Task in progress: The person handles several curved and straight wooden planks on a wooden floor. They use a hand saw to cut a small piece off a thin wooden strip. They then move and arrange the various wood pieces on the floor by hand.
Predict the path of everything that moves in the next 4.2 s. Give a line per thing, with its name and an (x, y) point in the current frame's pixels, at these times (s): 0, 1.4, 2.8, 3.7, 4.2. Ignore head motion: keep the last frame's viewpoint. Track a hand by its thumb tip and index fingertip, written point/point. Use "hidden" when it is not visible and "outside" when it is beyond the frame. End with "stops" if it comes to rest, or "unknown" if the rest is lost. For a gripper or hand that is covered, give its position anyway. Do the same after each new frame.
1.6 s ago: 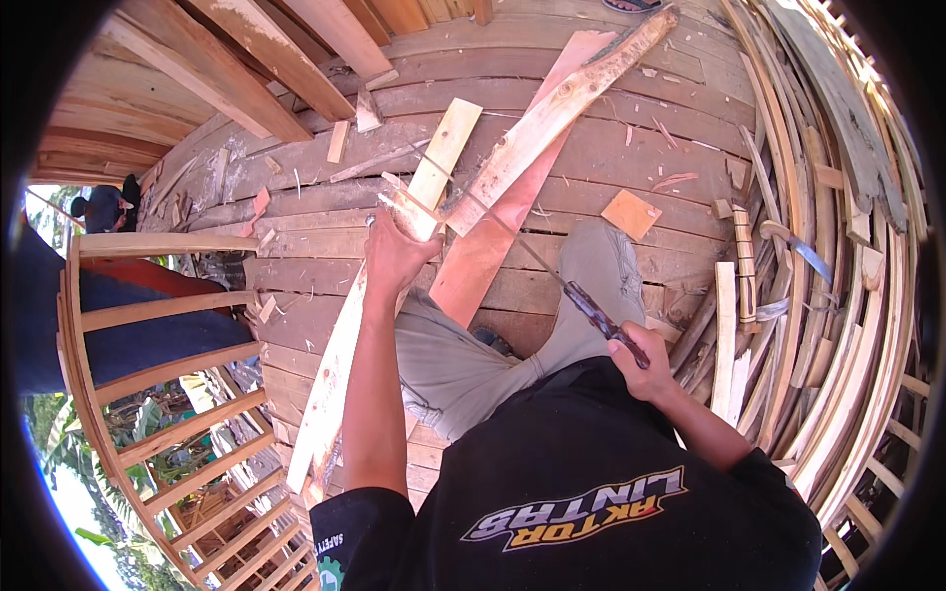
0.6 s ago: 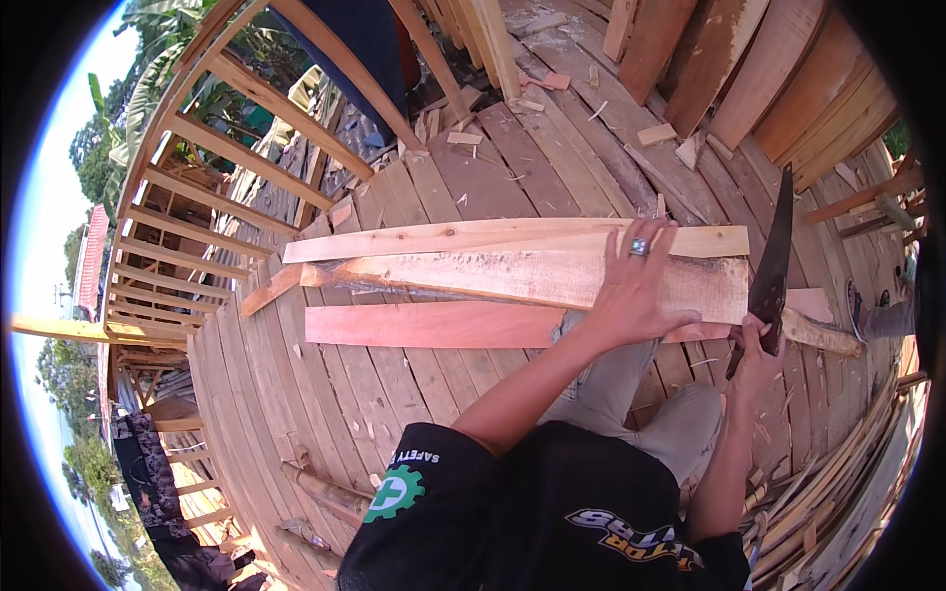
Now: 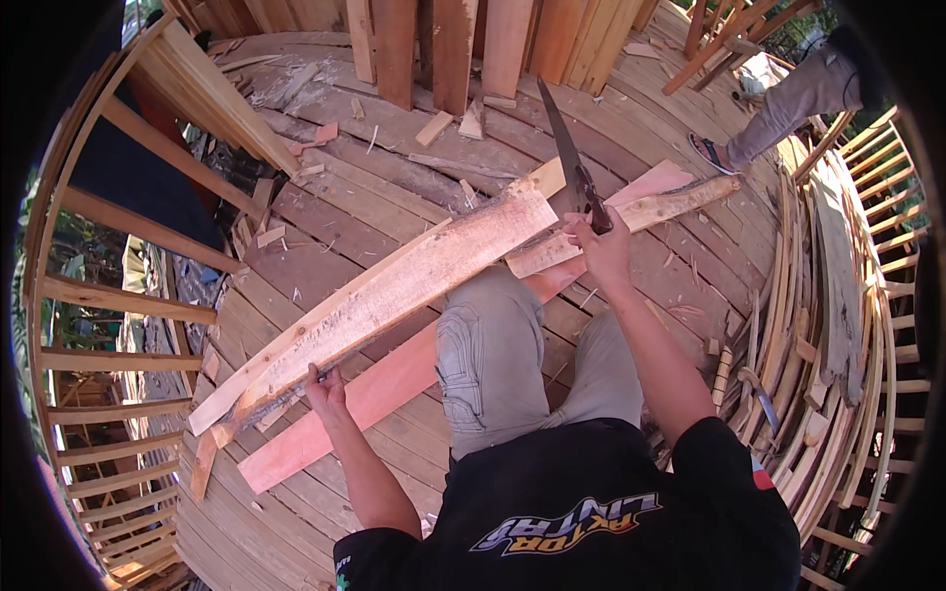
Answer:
hand saw: (571, 163) (679, 345) stops
bark-edged plank with square-cut end: (396, 293) (425, 353) (406, 353) (406, 353) hidden
knotty bark-edged plank with tapered end: (633, 217) (633, 217) (647, 226) (454, 354) (491, 322)
left hand: (308, 362)/(307, 355) (358, 372)/(361, 366) (478, 267)/(480, 270) (274, 445)/(280, 443) (252, 440)/(237, 439)
right hand: (578, 219)/(582, 217) (600, 257)/(600, 272) (591, 259)/(610, 255) (544, 342)/(518, 301) (460, 366)/(435, 330)

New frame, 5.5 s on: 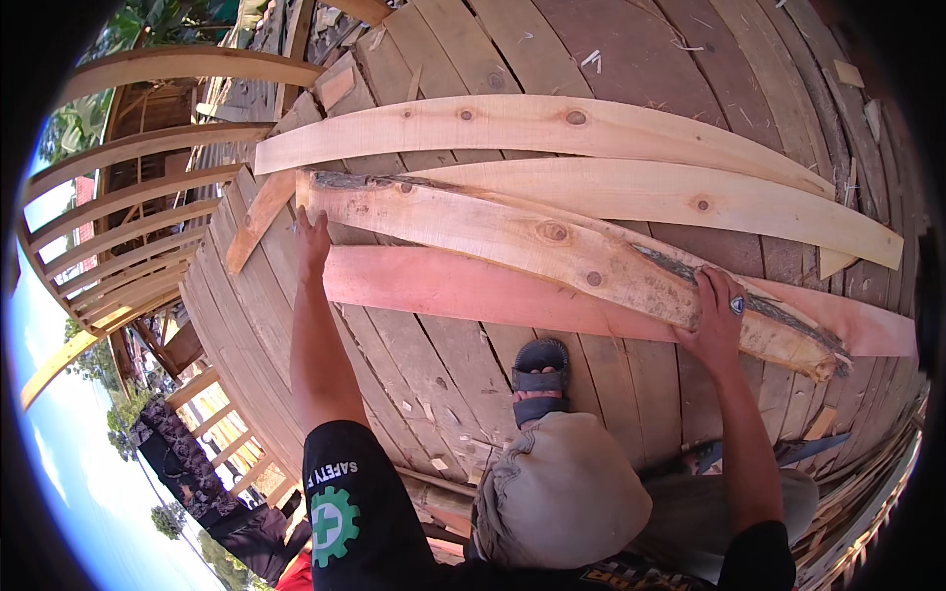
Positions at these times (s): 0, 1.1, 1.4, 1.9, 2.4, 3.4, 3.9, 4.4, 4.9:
hand saw: (798, 452) (798, 452) (798, 452) (798, 452) (798, 452) (798, 452) (804, 448) (802, 471) (816, 437)
knotty bark-edged plank with tapered end: (576, 254) (537, 233) (543, 236) (657, 280) (706, 293) (708, 262) (699, 258) (734, 292) (708, 255)
left hand: (320, 211)/(302, 206) (307, 195)/(314, 186) (303, 187)/(308, 180) (298, 161)/(285, 153) (641, 291)/(672, 235) (636, 279)/(669, 218) (633, 277)/(670, 214) (701, 304)/(754, 244) (729, 324)/(779, 271)
right hand: (679, 328)/(699, 272) (658, 313)/(678, 254) (649, 314)/(669, 249) (638, 319)/(652, 249) (757, 381)/(775, 343) (730, 413)/(750, 395) (756, 445)/(768, 448) (779, 474)/(776, 479) (769, 471)/(759, 480)

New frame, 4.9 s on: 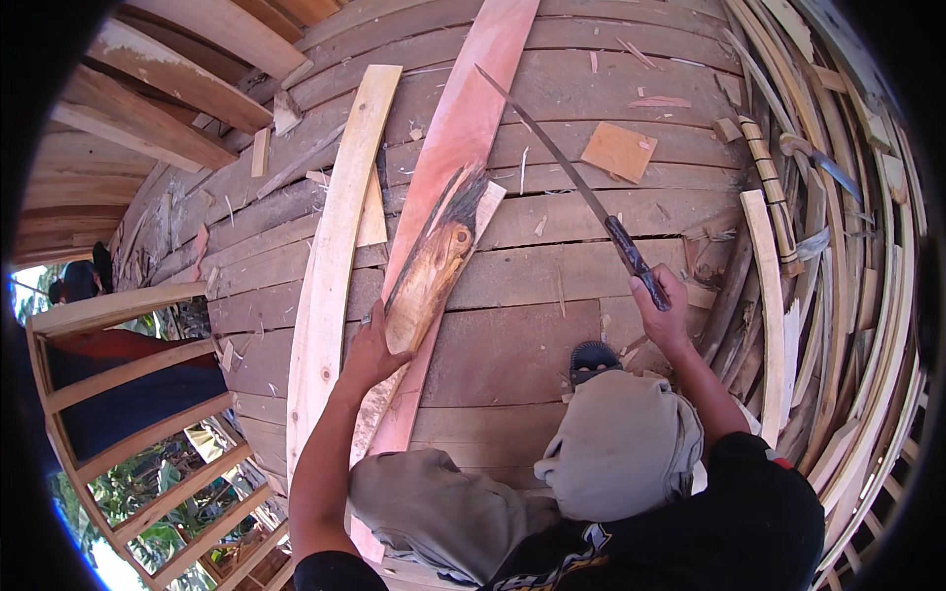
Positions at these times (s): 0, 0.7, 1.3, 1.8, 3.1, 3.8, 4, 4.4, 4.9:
hand saw: (585, 195) (593, 201) (594, 160) (697, 202) (603, 140) stops
bark-edged plank with square-cut end: hidden hidden (401, 351) (379, 392) (422, 428) (421, 433) (404, 449) (399, 462) (399, 459)
knotty bark-edged plank with tapered end: (396, 337) (413, 368) (340, 310) (323, 279) stops
left hand: (411, 359)/(374, 300) (378, 445)/(341, 421) (301, 404)/(265, 371) (395, 416)/(348, 395) (401, 434)/(388, 432) (395, 563)/(394, 568) (392, 551)/(395, 548) (383, 548)/(379, 549) (380, 548)/(378, 546)
right hand: (632, 280)/(648, 293) (628, 278)/(641, 286) (641, 263)/(654, 268) (682, 237)/(692, 238) (433, 320)/(425, 300) (429, 387)/(385, 383) (433, 386)/(389, 372) (431, 382)/(385, 375) (428, 390)/(382, 384)

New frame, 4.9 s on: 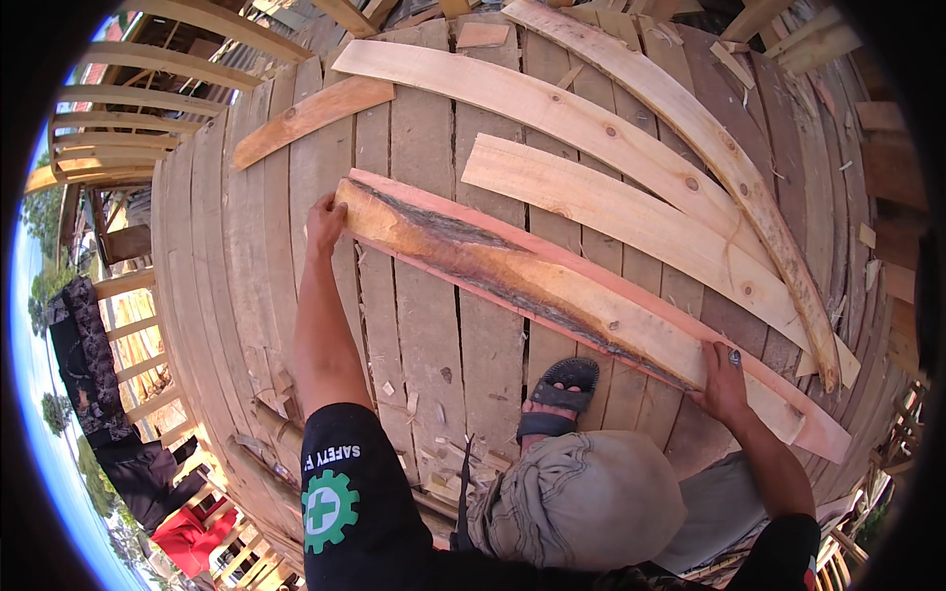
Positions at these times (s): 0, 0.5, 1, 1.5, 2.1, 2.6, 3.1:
hand saw: (772, 511) (772, 511) (772, 511) (772, 511) (743, 522) (740, 523) (734, 516)
bark-edged plank with square-cut end: (569, 293) (585, 313) (606, 329) (695, 365) (750, 391) (749, 376) (757, 383)
left hand: (342, 205)/(340, 194) (343, 193)/(342, 192) (330, 187)/(334, 189) (534, 195)/(535, 157) (724, 417)/(770, 393) (742, 405)/(777, 365) (746, 415)/(791, 378)
right hand: (694, 395)/(709, 341) (691, 397)/(709, 342) (685, 388)/(699, 345) (772, 425)/(776, 423) (690, 511)/(703, 518) (670, 514)/(683, 513) (664, 506)/(676, 505)

